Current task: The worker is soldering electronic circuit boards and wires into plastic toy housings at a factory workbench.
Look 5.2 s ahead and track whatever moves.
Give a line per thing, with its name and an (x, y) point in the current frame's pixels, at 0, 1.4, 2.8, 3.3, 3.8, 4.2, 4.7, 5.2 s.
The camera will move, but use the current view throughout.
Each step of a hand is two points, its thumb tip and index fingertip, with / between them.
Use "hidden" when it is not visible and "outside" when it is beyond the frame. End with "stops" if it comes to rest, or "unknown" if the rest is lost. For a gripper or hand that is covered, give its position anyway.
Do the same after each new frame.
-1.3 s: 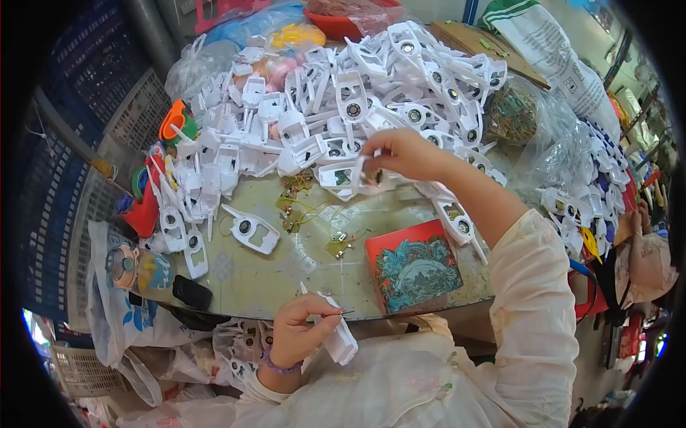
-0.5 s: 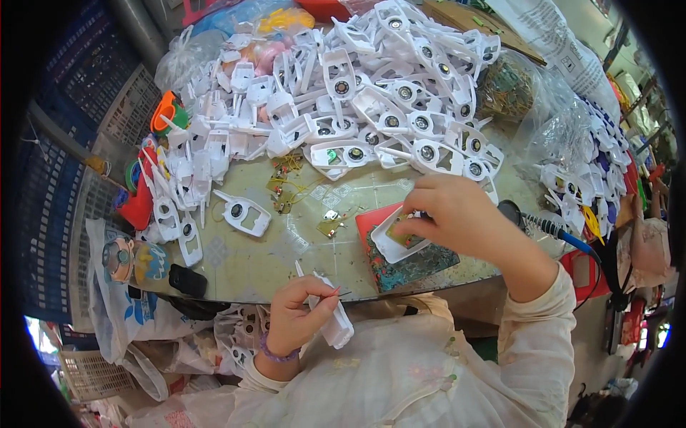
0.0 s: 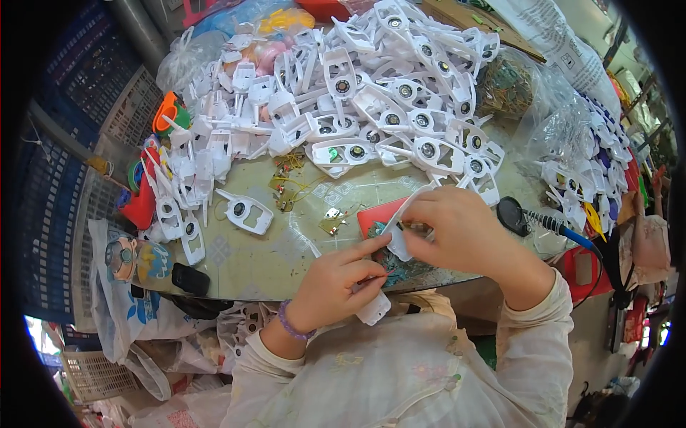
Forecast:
white plastic back shell with red and black wires: (368, 304) (358, 276) (371, 304) (369, 306) (366, 304) stops
white speaker housing with wired circuit board: (401, 225) (402, 224) (396, 212) (387, 212) (382, 212) (380, 212) stops
left hand: (380, 282)/(377, 276) (345, 268)/(348, 259) (379, 275)/(390, 271) (383, 273)/(393, 265) (377, 272)/(388, 266) stops
right hand: (414, 240)/(415, 221) (433, 264)/(419, 247) (420, 250)/(421, 227) (417, 255)/(416, 235) (412, 252)/(410, 234) (409, 252)/(406, 234) stops

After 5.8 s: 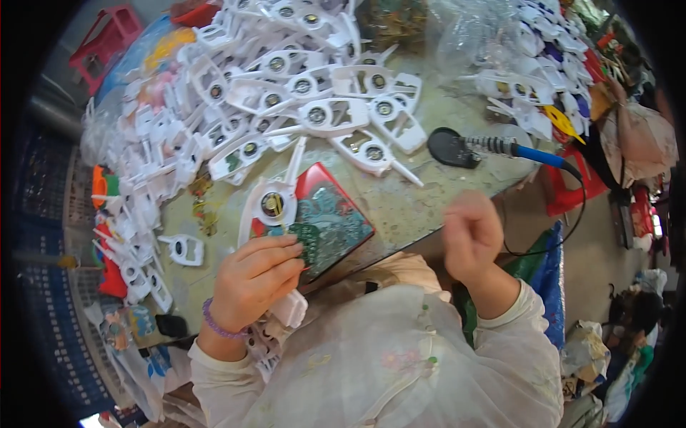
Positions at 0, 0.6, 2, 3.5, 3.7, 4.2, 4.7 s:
white plastic back shell with red and black wires: (288, 307) (295, 309) (291, 308) (289, 300) (291, 300) (306, 298) (305, 296)
white speaker housing with wired circuit board: (266, 210) (275, 210) (274, 210) (269, 222) (266, 225) (265, 217) (264, 216)
blue and black soldering iron: (522, 152) (612, 203) (395, 303) (302, 207) (298, 209) (293, 212) (297, 205)
left hand: (294, 271)/(298, 263) (302, 270)/(305, 260) (301, 275)/(301, 265) (275, 295)/(280, 281) (273, 287)/(269, 280) (299, 274)/(298, 262) (295, 279)/(296, 266)
right hand: (445, 217)/(449, 212) (627, 231)/(635, 228) (439, 339)/(433, 311) (327, 265)/(311, 237) (325, 266)/(310, 236) (327, 267)/(306, 244) (326, 269)/(309, 236)

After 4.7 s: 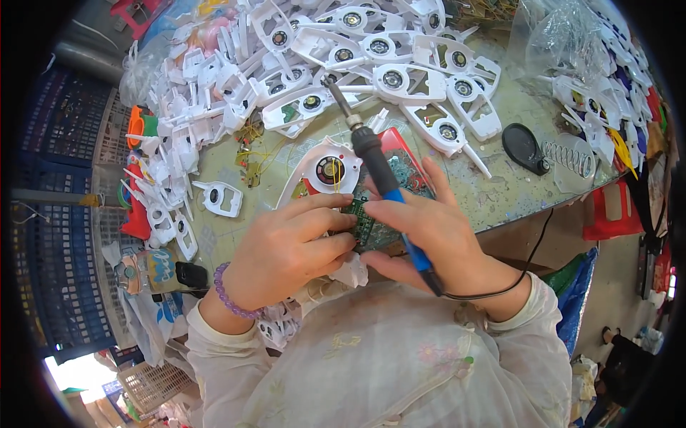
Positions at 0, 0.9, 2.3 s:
white speaker housing with wired circuit board: (320, 177) (330, 175) (335, 174)
blue and black soldering iron: (378, 171) (469, 280) (460, 281)
right hand: (379, 247)/(373, 207) (542, 306)/(493, 295) (530, 312)/(481, 296)

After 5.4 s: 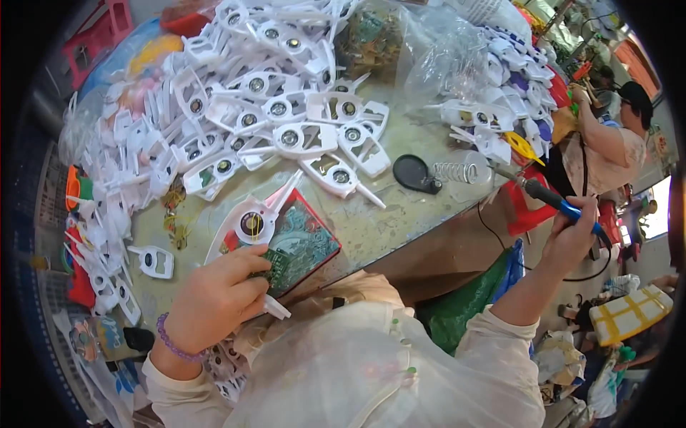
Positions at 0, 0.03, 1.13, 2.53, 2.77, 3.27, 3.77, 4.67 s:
white plastic back shell with red and black wires: (274, 308) (275, 306) (239, 307) hidden hidden hidden hidden hidden
white speaker housing with wired circuit board: (244, 227) (246, 225) (233, 245) hidden hidden hidden hidden hidden
blue and black soldering iron: (546, 196) (552, 195) (480, 179) stops
plastic bag of white toy housings: (227, 367) (227, 367) hidden (245, 358) (247, 355) (250, 361) (238, 369) (220, 378)
left hand: (260, 295)/(261, 288) (261, 296)/(261, 288) (213, 288)/(212, 287) (245, 405)/(245, 400) (253, 398)/(259, 389) (253, 401)/(251, 407) (205, 391)/(197, 397) (262, 347)/(243, 341)
right hand: (588, 203)/(572, 204) (590, 196)/(571, 199) (435, 218)/(437, 206) (321, 337)/(314, 336) (287, 346)/(278, 341) (254, 351)/(254, 349) (261, 349)/(262, 345) outside

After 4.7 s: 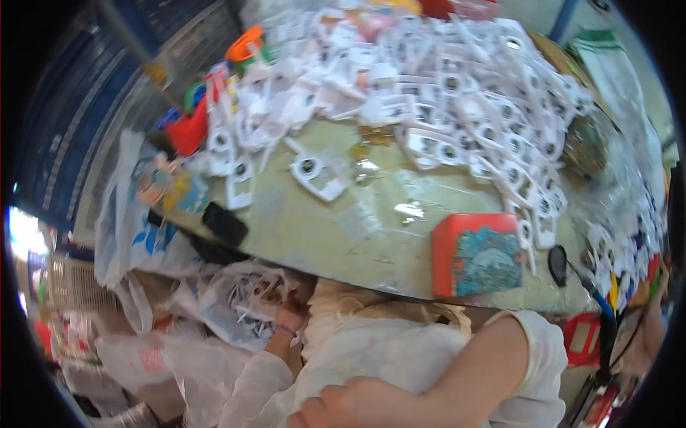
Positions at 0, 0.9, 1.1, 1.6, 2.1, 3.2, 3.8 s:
white speaker housing with wired circuit board: hidden hidden hidden hidden (544, 130) (585, 155) (495, 237)
left hand: (308, 307)/(296, 289) (381, 328)/(382, 316) (382, 334)/(384, 322) (382, 338)/(386, 322) (361, 327)/(369, 312) (372, 326)/(385, 312) (441, 272)/(450, 238)
right hand: outside outside outside/(363, 424) (433, 269)/(432, 213) (542, 116)/(550, 118) (602, 138)/(601, 136) (528, 203)/(525, 197)

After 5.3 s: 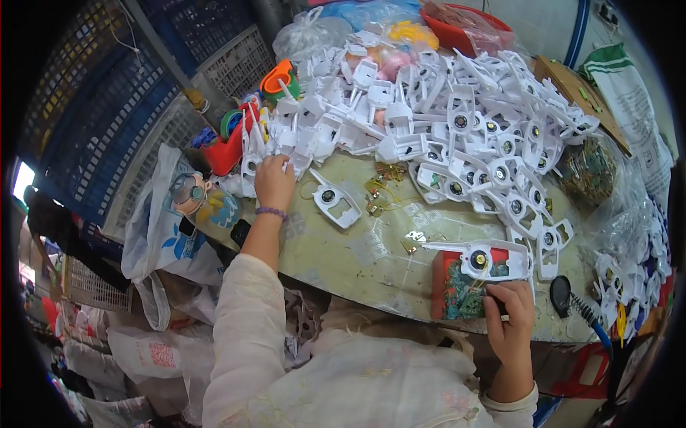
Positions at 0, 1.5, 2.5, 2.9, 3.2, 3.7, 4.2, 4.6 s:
white speaker housing with wired circuit board: (489, 260) (491, 260) (491, 260) (491, 259) (478, 251) (474, 246) stops
white plastic back shell with red and black wires: (285, 163) (415, 330) (427, 333) (419, 329) (432, 326) (452, 320) (446, 326) (444, 324)
left hand: (289, 166)/(285, 159) (411, 328)/(407, 290) (410, 360)/(417, 349) (409, 337)/(419, 329) (435, 312)/(445, 305) (443, 305)/(457, 300) (437, 319)/(449, 311) (443, 309)/(457, 302)
right hand: (489, 300)/(493, 290) (428, 364)/(432, 348) (424, 360)/(434, 353) (466, 313)/(482, 293) (473, 303)/(475, 282) (473, 298)/(470, 278) (471, 298)/(476, 272) (473, 300)/(481, 265)

